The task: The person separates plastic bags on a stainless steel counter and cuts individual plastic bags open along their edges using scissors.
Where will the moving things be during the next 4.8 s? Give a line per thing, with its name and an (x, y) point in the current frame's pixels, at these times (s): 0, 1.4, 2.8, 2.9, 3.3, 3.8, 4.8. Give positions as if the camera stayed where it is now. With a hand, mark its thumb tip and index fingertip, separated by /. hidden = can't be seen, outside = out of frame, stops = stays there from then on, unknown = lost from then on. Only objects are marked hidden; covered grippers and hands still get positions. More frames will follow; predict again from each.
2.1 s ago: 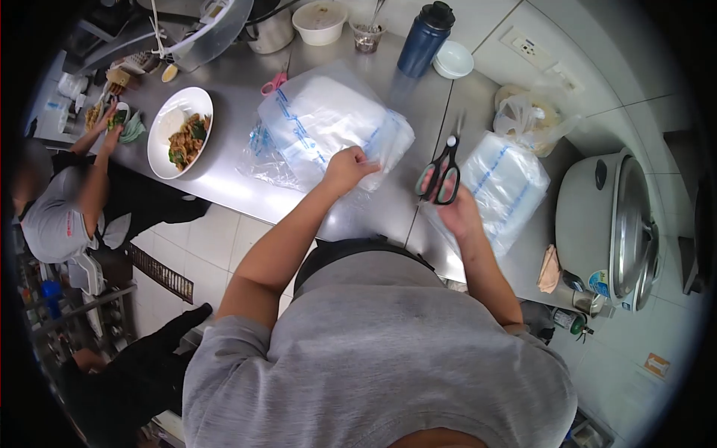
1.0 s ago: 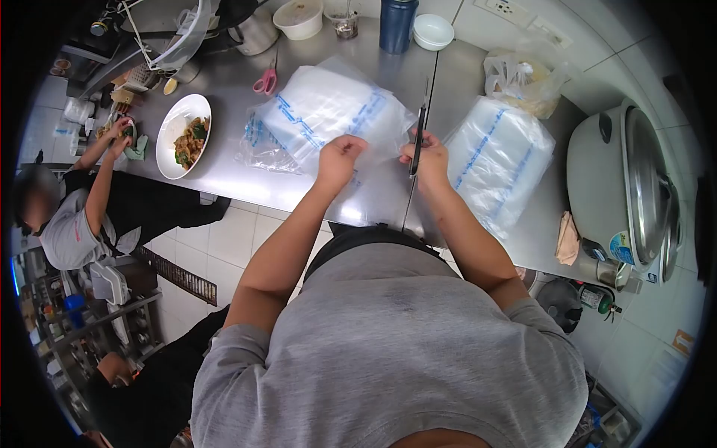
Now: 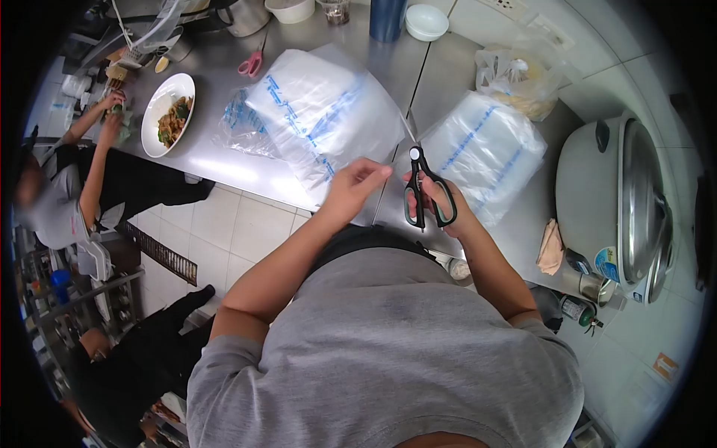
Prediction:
black-handled kitchen scissors: (419, 168) (467, 186) (459, 197) (458, 199) (460, 199) (461, 200) (465, 192)
clear plastic bag with blue print: (342, 125) (380, 126) (387, 126) (387, 125) (389, 125) (391, 125) (397, 126)
left hand: (382, 168)/(380, 161) (422, 141)/(417, 141) (431, 141)/(437, 148) (432, 140)/(437, 146) (435, 145)/(437, 150) (440, 145)/(436, 153) (443, 143)/(447, 148)
right hand: (425, 176)/(406, 181) (474, 196)/(449, 193) (489, 208)/(439, 209) (489, 210)/(439, 210) (488, 210)/(441, 212) (489, 210)/(443, 213) (491, 205)/(446, 204)

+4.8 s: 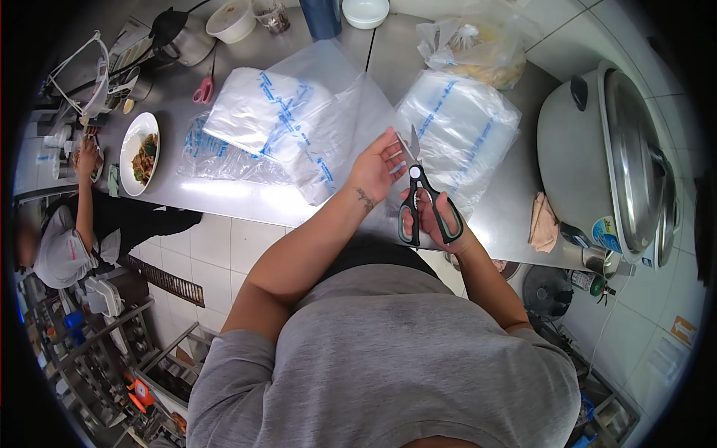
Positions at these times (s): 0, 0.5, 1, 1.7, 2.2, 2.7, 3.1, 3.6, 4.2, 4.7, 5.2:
clear plastic bag with blue print: (338, 125) (337, 127) (337, 123) (345, 122) (349, 127) (350, 123) (350, 125) (354, 122) (347, 121) (348, 128) (354, 133)
left hand: (391, 132)/(398, 138) (389, 140)/(395, 143) (390, 147)/(403, 150) (382, 146)/(379, 141) (387, 157)/(383, 144) (401, 143)/(399, 131) (403, 146)/(402, 137) (408, 152)/(410, 149) (403, 145)/(406, 141) (403, 151)/(402, 151) (411, 168)/(411, 168)
right hand: (449, 192)/(403, 198) (450, 185)/(402, 201) (448, 186)/(397, 202) (453, 183)/(405, 200) (452, 181)/(408, 189) (451, 175)/(411, 184) (445, 185)/(409, 194) (457, 180)/(412, 193) (433, 193)/(417, 195) (441, 199)/(412, 206) (444, 184)/(410, 192)

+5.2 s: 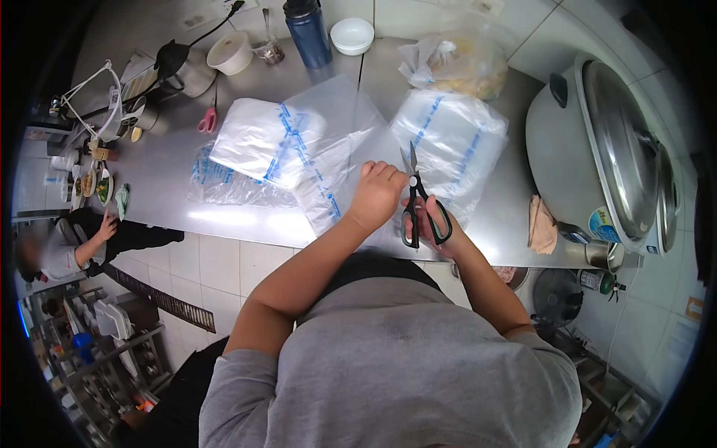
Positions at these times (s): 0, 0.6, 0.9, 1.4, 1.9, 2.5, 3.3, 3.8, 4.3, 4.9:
black-handled kitchen scissors: (417, 193) (426, 154) (431, 135) (432, 135) (428, 194) (365, 93) (322, 137) (345, 46) (414, 179) (356, 217)
clear plastic bag with blue print: (347, 155) (376, 170) (375, 172) (379, 177) (291, 205) (272, 207) (104, 233) (141, 208) (257, 199) (246, 207)
left hand: (403, 184)/(403, 183) (420, 230)/(420, 228) (426, 252)/(424, 248) (409, 226)/(408, 222) (196, 147)/(192, 140) (294, 274)/(299, 276) (62, 257)/(59, 254) (191, 249)/(199, 247) (246, 231)/(259, 223) (295, 183)/(288, 178)
right hand: (434, 194)/(404, 206) (437, 151)/(412, 164) (440, 129)/(413, 144) (442, 133)/(418, 150) (422, 207)/(415, 190) (372, 88)/(350, 106) (328, 154)/(329, 135) (332, 63)/(351, 44) (395, 194)/(415, 176) (357, 234)/(354, 224)

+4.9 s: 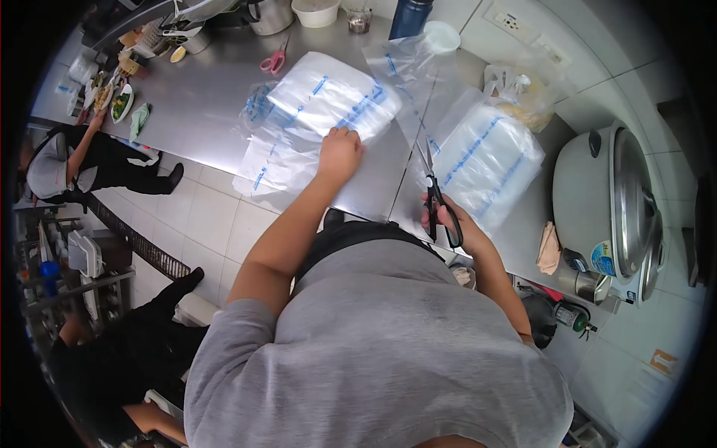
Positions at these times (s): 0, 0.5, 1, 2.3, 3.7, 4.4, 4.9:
black-handled kitchen scissors: (435, 193) (407, 172) (405, 162) (417, 158) (418, 109) (429, 146) (424, 181)
clear plastic bag with blue print: (303, 157) (304, 157) (298, 156) (331, 159) (345, 149) (338, 133) (341, 122)
left hand: (362, 148)/(357, 141) (358, 155)/(347, 151) (362, 164)/(349, 159) (394, 144)/(397, 149) (307, 171)/(298, 172) (336, 133)/(324, 102) (333, 146)/(341, 137)
right hand: (439, 207)/(424, 200) (422, 169)/(399, 188) (411, 161)/(402, 176) (425, 157)/(409, 174) (410, 127)/(414, 108) (416, 172)/(426, 150) (405, 185)/(419, 169)

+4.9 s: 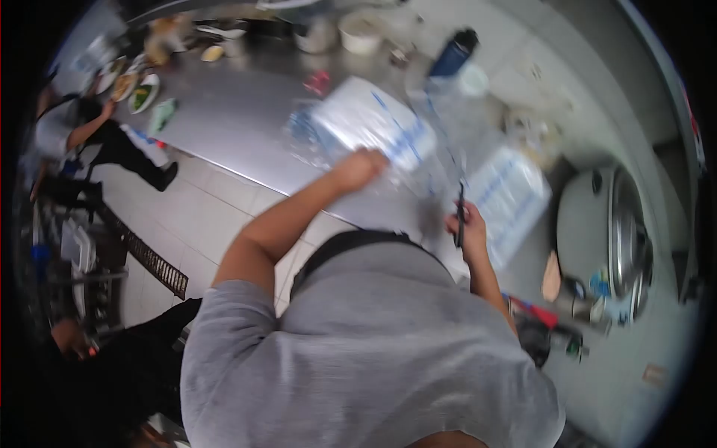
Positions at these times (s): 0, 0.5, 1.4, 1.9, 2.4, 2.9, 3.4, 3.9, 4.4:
black-handled kitchen scissors: (460, 213) (451, 227) (454, 227) (457, 219) (461, 219) (477, 201) (507, 174) (557, 192) (552, 195)
clear plastic bag with blue print: (387, 151) (394, 153) (398, 173) (398, 170) (404, 175) (426, 185) (445, 198) (495, 206) (501, 204)
left hand: (377, 172)/(385, 166) (379, 165)/(391, 167) (416, 205)/(411, 195) (441, 200)/(442, 187) (439, 203)/(440, 202) (449, 236)/(451, 233) (445, 275)/(443, 271) (493, 261)/(493, 257) (484, 167)/(479, 161)
right hand: (445, 216)/(455, 202) (461, 235)/(440, 237) (465, 231)/(440, 238) (458, 226)/(448, 229) (476, 222)/(448, 230) (489, 202)/(462, 211) (490, 178)/(493, 174) (547, 199)/(558, 197) (543, 205)/(555, 200)

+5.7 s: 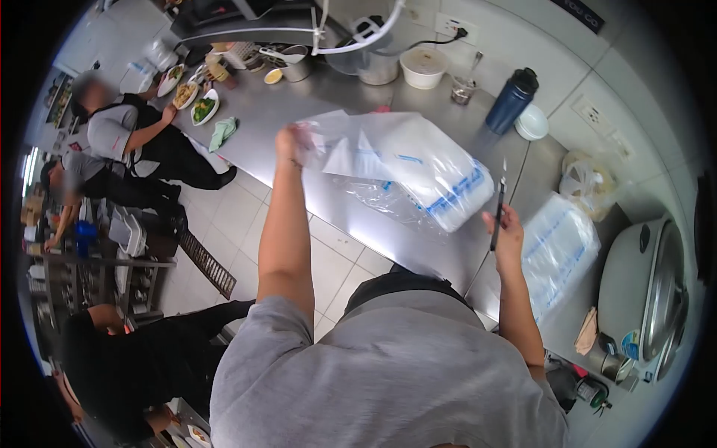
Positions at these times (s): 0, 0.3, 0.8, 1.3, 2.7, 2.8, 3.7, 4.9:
black-handled kitchen scissors: (499, 208) (520, 234) (510, 194) (528, 209) (503, 199) (501, 198) (529, 238) (522, 248)
clear plastic bag with blue print: (375, 151) (347, 148) (433, 177) (415, 165) (426, 176) (427, 177) (440, 181) (442, 200)
left hand: (295, 123)/(303, 125) (323, 121)/(316, 127) (466, 226)/(448, 196) (458, 225)/(461, 207) (476, 212)/(469, 212) (472, 214)/(467, 214) (480, 204)/(479, 197) (487, 229)/(480, 221)
right hand: (485, 214)/(498, 204) (508, 237)/(511, 234) (497, 200)/(500, 193) (516, 225)/(520, 211) (491, 214)/(496, 200) (489, 210)/(494, 198) (543, 249)/(512, 242) (532, 243)/(509, 256)

